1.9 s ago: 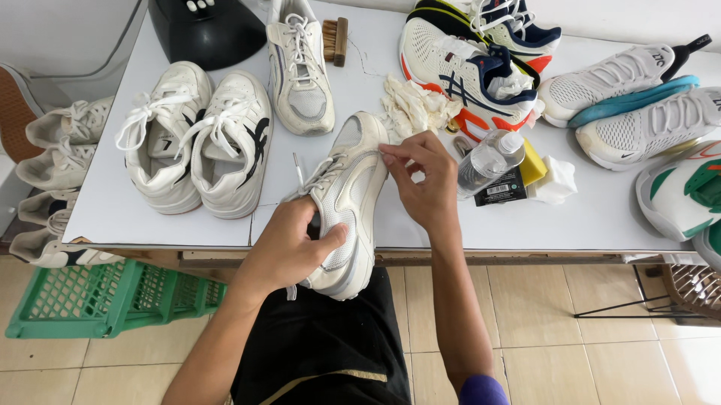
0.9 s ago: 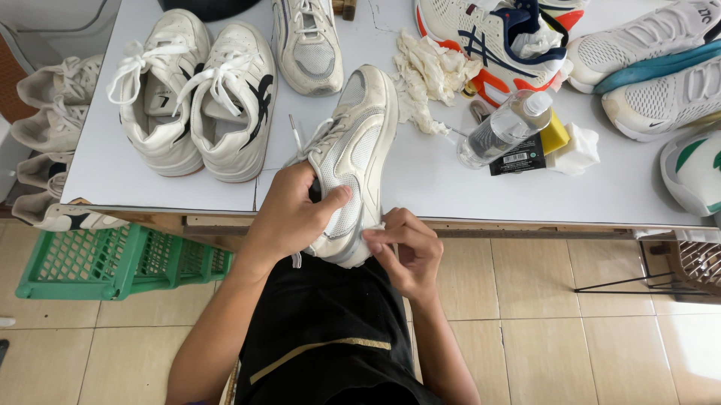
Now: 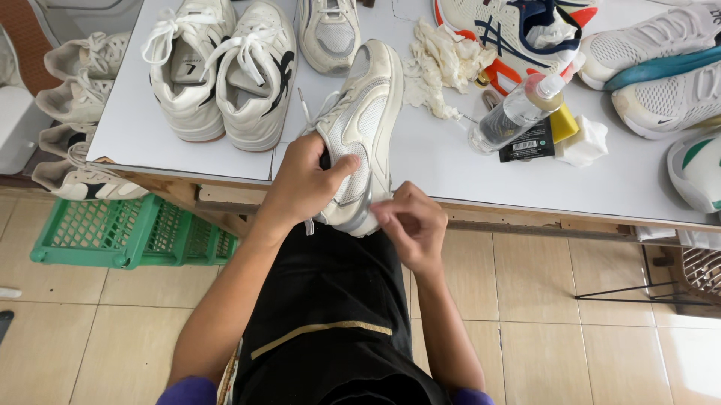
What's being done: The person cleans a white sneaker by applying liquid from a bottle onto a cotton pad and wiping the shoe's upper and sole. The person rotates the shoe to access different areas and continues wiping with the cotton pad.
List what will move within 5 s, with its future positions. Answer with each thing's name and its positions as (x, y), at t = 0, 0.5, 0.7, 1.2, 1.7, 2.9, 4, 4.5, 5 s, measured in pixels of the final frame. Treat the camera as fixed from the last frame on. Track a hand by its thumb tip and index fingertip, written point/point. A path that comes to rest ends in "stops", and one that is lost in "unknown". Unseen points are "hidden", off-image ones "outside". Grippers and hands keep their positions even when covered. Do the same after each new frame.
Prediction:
small white cotton pad: (372, 207) (373, 210) (374, 212) (375, 215) (411, 197) (389, 195) (386, 214) (423, 219) (388, 186)
left hand: (361, 154)/(338, 178) (363, 199)/(336, 206) (363, 184)/(349, 196) (368, 186)/(350, 201) (373, 183)/(355, 199) stops
right hand: (379, 214)/(372, 214) (375, 238)/(368, 241) (421, 190)/(411, 180) (380, 224)/(378, 215) (418, 206)/(416, 196) (395, 204)/(393, 200) (385, 219)/(386, 223) (437, 224)/(426, 226) (388, 196)/(392, 190)

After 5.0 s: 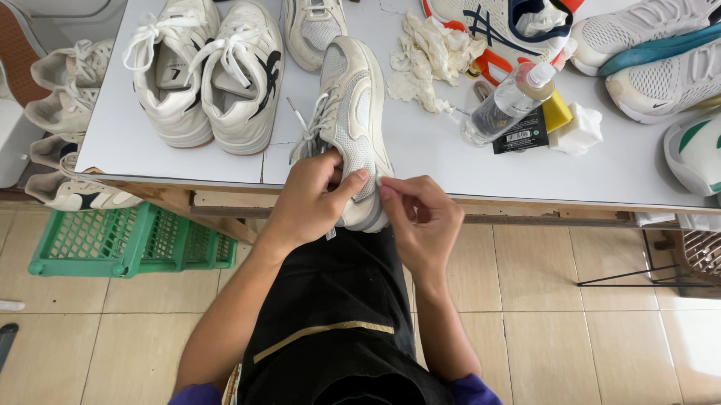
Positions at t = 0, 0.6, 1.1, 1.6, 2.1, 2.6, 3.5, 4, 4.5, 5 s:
white and grey mesh sneaker: (353, 130) (360, 131) (365, 129) (367, 128) (377, 131) (401, 99) (384, 65) (405, 75) (383, 62) (389, 61)
small white cotton pad: (380, 182) (429, 187) (394, 208) (409, 190) (427, 172) (418, 151) (394, 95) outside (410, 73) (467, 11)
left hand: (366, 179)/(349, 198) (377, 175)/(365, 194) (389, 177)/(371, 196) (398, 228)/(379, 196) (424, 178)/(384, 200) (415, 112)/(406, 123) (375, 47)/(377, 36) (407, 50)/(385, 58) (388, 46)/(363, 15) (399, 55)/(368, 18)
right hand: (381, 193)/(384, 186) (433, 198)/(431, 188) (401, 219)/(393, 217) (415, 202)/(412, 195) (435, 187)/(433, 180) (403, 181)/(399, 186) (404, 98)/(399, 108) outside (424, 80)/(410, 88) (476, 19)/(478, 20)

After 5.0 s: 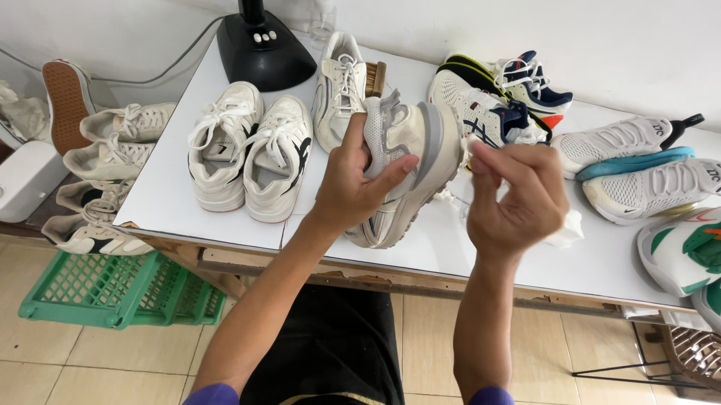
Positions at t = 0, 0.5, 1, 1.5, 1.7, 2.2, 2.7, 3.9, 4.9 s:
white and grey mesh sneaker: (406, 169) (394, 154) (390, 150) (380, 142) (364, 148) (344, 151) (342, 148) (360, 230) (370, 194)
small white cotton pad: (470, 144) (410, 185) (409, 153) (387, 224) (384, 223) (377, 221) hidden (399, 260) (412, 231)
left hand: (414, 167)/(390, 135) (401, 129)/(377, 98) (418, 139)/(380, 93) (403, 123)/(353, 64) (384, 117)/(346, 72) (344, 106)/(310, 90) (339, 103)/(305, 87) (303, 344)/(338, 249) (419, 240)/(415, 234)
right hand: (476, 151)/(478, 151) (420, 189)/(411, 194) (413, 164)/(410, 164) (394, 232)/(391, 232) (400, 244)/(403, 252) (383, 229)/(379, 231) (374, 261)/(372, 259) (405, 267)/(404, 264) (410, 244)/(416, 236)

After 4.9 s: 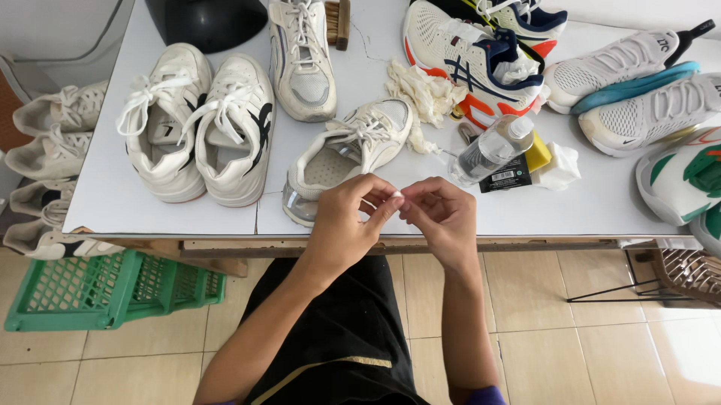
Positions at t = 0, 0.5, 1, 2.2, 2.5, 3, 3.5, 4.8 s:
small white cotton pad: (398, 196) (440, 161) (474, 108) (475, 99) (473, 100) (474, 100) (474, 100) (446, 168)
left hand: (405, 206)/(401, 199) (444, 174)/(443, 165) (491, 111)/(485, 108) (483, 107)/(478, 106) (482, 106)/(477, 103) (484, 108)/(479, 106) (489, 106)/(479, 103) (453, 186)/(449, 178)
right hand: (397, 210)/(403, 200) (520, 124)/(516, 129) (508, 125)/(502, 123) (520, 139)/(518, 136) (518, 134)/(510, 138) (518, 146)/(507, 137) (535, 127)/(521, 120) (451, 175)/(461, 166)

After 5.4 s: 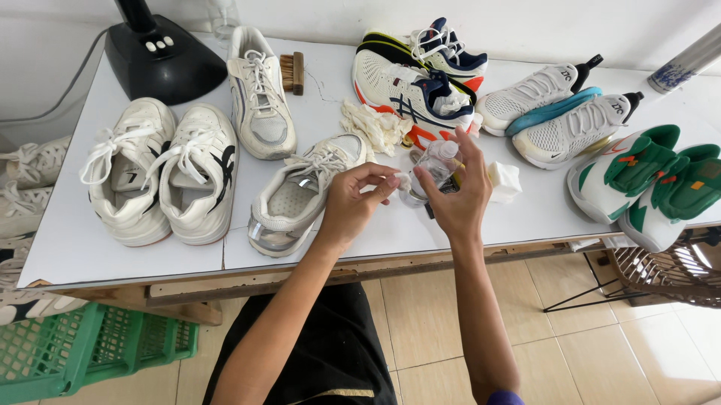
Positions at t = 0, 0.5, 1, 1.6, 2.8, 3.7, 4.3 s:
small white cotton pad: (401, 180) (396, 175) (391, 178) (380, 180) (382, 210) (374, 214) (358, 211)
clear plastic bottle: (430, 171) (436, 169) (461, 184) (459, 176) (417, 182) (419, 174) (419, 174)
left hand: (401, 187)/(400, 179) (392, 186)/(393, 180) (389, 193)/(394, 178) (385, 198)/(387, 189) (385, 219)/(384, 213) (373, 225)/(366, 213) (324, 203)/(298, 213)
right hand: (416, 173)/(461, 134) (409, 182)/(449, 141) (430, 186)/(396, 170) (429, 204)/(384, 182) (394, 191)/(439, 157) (372, 227)/(373, 217) (350, 217)/(354, 213)

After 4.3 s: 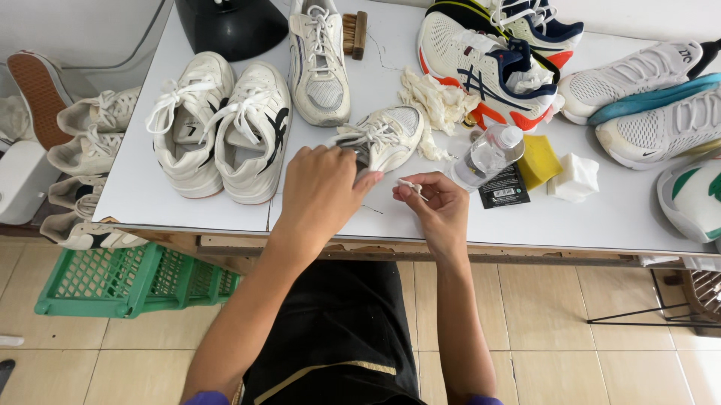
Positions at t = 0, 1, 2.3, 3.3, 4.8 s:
white and grey mesh sneaker: (367, 149) (366, 170) (343, 161) (338, 151) (346, 153)
small white cotton pad: (411, 188) (429, 149) (384, 138) (351, 202) (327, 246)
left hand: (378, 176)/(350, 183) (375, 189)/(348, 182) (337, 183)/(331, 180) (337, 171)/(334, 165) (355, 163)/(338, 180)
right hand: (402, 193)/(407, 190) (436, 169)/(436, 161) (391, 148)/(386, 143) (354, 210)/(351, 207) (336, 255)/(329, 262)

